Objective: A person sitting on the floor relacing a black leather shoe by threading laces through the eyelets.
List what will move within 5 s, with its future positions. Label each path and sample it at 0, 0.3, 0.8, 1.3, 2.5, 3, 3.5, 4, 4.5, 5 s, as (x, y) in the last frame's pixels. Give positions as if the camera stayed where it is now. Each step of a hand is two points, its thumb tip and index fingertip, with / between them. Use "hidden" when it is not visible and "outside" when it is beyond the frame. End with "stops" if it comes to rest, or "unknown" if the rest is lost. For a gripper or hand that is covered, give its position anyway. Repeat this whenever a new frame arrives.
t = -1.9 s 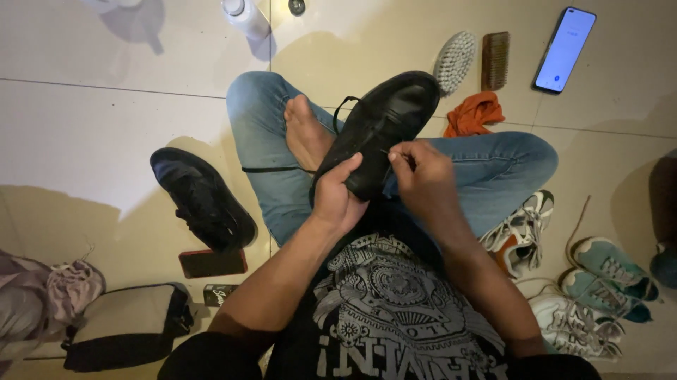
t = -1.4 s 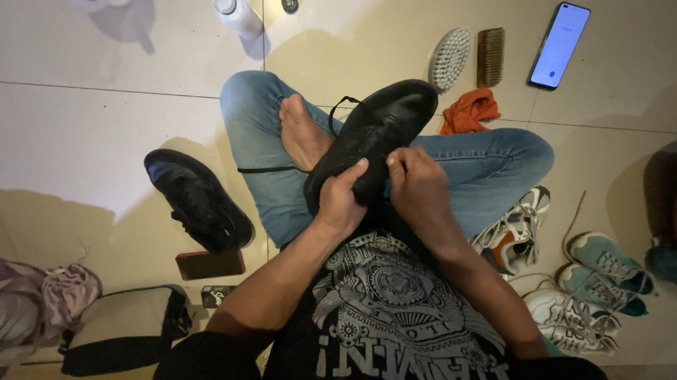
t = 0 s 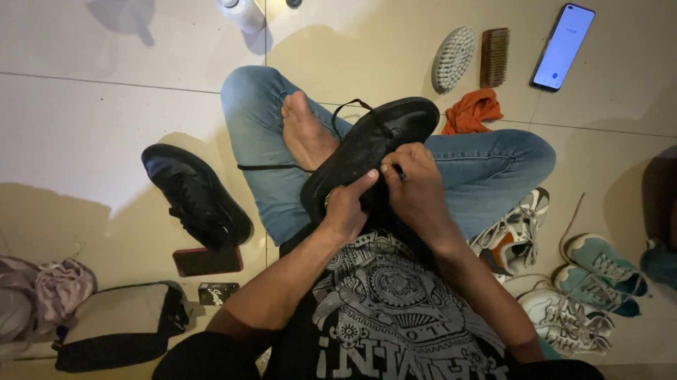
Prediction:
black leather shoe: (370, 150) (369, 149) (364, 148) (376, 140) (372, 139) (372, 136) (368, 141) (372, 141) (371, 137) (375, 135)
black shoelace: (379, 156) (375, 154) (370, 156) (378, 157) (367, 153) (368, 153) (364, 158) (371, 156) stops
left hand: (397, 167)/(388, 175) (355, 157)/(382, 154) (358, 164)/(377, 164) (375, 166)/(374, 155) (365, 172)/(366, 157) (363, 165)/(365, 156) (357, 155)/(362, 151) (366, 159)/(368, 161) (358, 149)/(353, 147) (370, 156)/(357, 146)
right hand: (385, 164)/(384, 163) (384, 161)/(385, 159) (377, 163)/(377, 165) (379, 160)/(381, 164) (367, 164)/(369, 171) (366, 159)/(367, 168) (365, 162)/(367, 166) (368, 162)/(371, 164) stops

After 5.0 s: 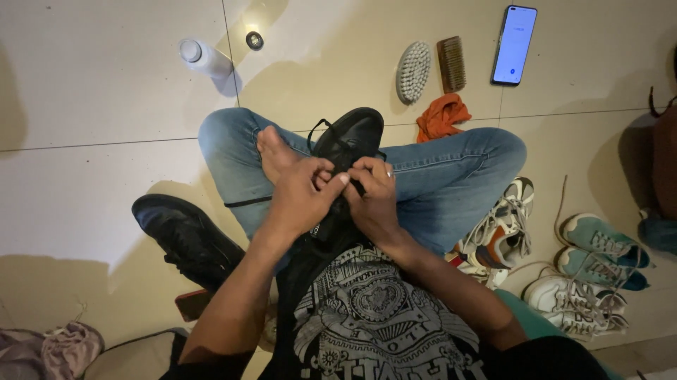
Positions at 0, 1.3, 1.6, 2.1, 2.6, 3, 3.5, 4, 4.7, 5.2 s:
black leather shoe: (345, 155) (334, 176) (336, 176) (338, 178) (338, 177) (338, 175) (342, 172) (342, 173) (340, 171) (335, 168)
black shoelace: (345, 173) (274, 179) (254, 185) (222, 200) (222, 197) (317, 179) (332, 175) (336, 172) (331, 177) (318, 174)
left hand: (343, 176)/(330, 168) (216, 182)/(220, 178) (136, 197)/(146, 198) outside (17, 260)/(2, 245) (291, 173)/(286, 157) (322, 170)/(316, 165) (330, 169)/(324, 169) (323, 170)/(323, 173) (311, 176)/(310, 166)
right hand: (344, 179)/(347, 178) (350, 186)/(360, 167) (355, 189)/(369, 166) (355, 192)/(377, 162) (361, 187)/(364, 180) (369, 185)/(370, 175) (368, 182)/(367, 176) (355, 180)/(358, 173) (353, 185)/(357, 174) (339, 177)/(339, 170)

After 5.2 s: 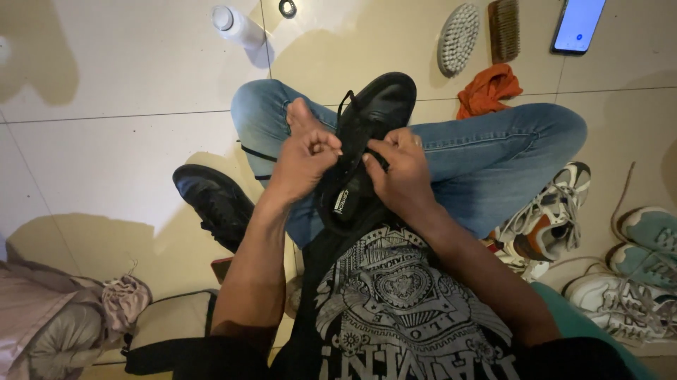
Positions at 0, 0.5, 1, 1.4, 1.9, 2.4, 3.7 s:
black shoelace: (347, 150) (356, 152) (333, 151) (336, 146) (347, 153) (356, 154) (310, 153)
left hand: (340, 152)/(338, 141) (352, 153)/(351, 145) (327, 154)/(326, 155) (331, 145)/(333, 144) (343, 152)/(342, 154) (351, 150)/(348, 142) (297, 151)/(295, 155)
right hand: (368, 153)/(368, 146) (378, 158)/(381, 146) (362, 164)/(370, 150) (361, 163)/(364, 153) (357, 155)/(359, 150) (364, 151)/(362, 152) (346, 188)/(379, 161)

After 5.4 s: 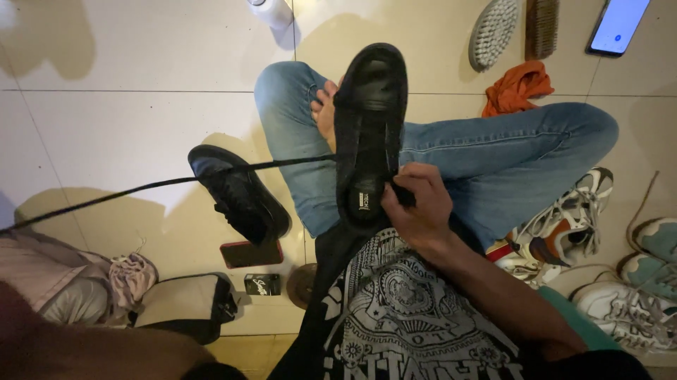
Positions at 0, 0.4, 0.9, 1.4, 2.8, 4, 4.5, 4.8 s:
black leather shoe: (370, 134) (368, 132) (374, 125) (366, 128) (365, 125) (351, 126) (342, 132) (340, 130)
black shoelace: hidden (324, 160) (373, 154) (370, 161) (383, 164) (362, 169) (321, 179) (310, 182)
right hand: (385, 182)/(395, 178) (388, 179)/(398, 174) (384, 173)/(397, 161) (382, 177)/(392, 165) (390, 170)/(392, 161) (392, 168)/(391, 173) (397, 173)/(403, 178) (403, 168)/(403, 174)

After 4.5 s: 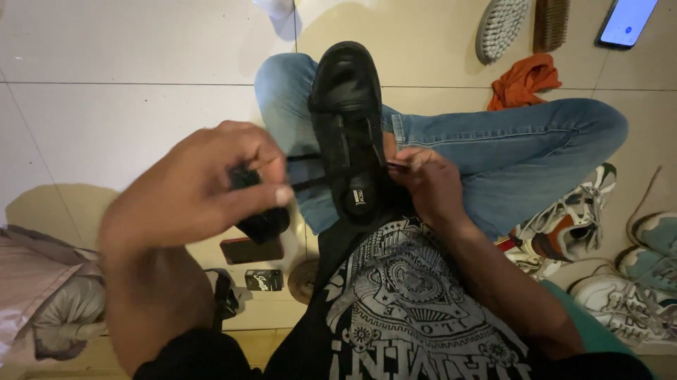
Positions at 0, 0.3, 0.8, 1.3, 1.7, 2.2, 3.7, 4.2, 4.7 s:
black leather shoe: (350, 131) (349, 129) (342, 133) (369, 128) (369, 128) (367, 130) (360, 137) (346, 141) (343, 143)
black shoelace: (326, 178) (315, 182) (328, 170) (335, 146) (322, 149) (334, 146) (379, 163) (405, 169) (420, 174)
left hand: (288, 197)/(276, 193) (273, 224)/(267, 219) (287, 203)/(293, 202) (309, 132)/(316, 132) (288, 135)/(296, 134) (315, 128)/(330, 120) (389, 176)/(374, 167) (381, 174)/(371, 164) (379, 175)/(360, 156)
right hand: (401, 170)/(408, 175) (408, 164)/(409, 171) (403, 167)/(403, 174) (420, 175)/(421, 184) (403, 163)/(396, 154) (380, 168)/(377, 161) (385, 169)/(384, 160) (435, 177)/(431, 188) (479, 193)/(479, 199)

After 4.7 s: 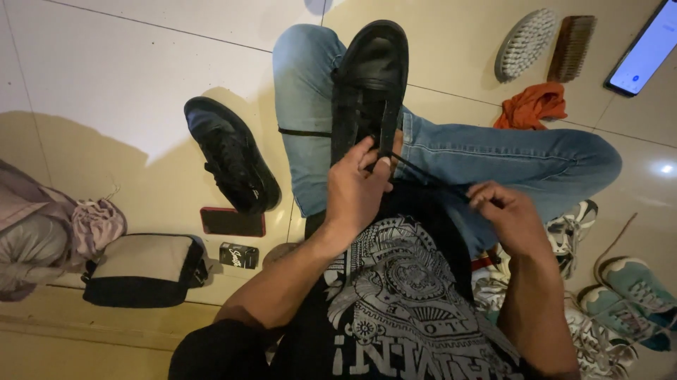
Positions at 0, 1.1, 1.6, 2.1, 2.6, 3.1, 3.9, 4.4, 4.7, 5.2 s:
black shoelace: (421, 172) (384, 145) (385, 151) (399, 158) (394, 154) (408, 162) (389, 156) (383, 151) (383, 148) (392, 152)
left hand: (387, 160)/(370, 139) (392, 157)/(380, 143) (376, 146)/(380, 147) (380, 153)/(382, 148) (383, 154)/(378, 141) (388, 159)/(381, 148) (376, 145)/(382, 145) (371, 147)/(374, 137) (379, 150)/(375, 134) (383, 144)/(385, 150)
right hand: (475, 200)/(474, 206) (394, 152)/(397, 151) (391, 155)/(393, 145) (402, 161)/(400, 165) (397, 156)/(400, 154) (424, 169)/(424, 180) (402, 155)/(401, 158) stops

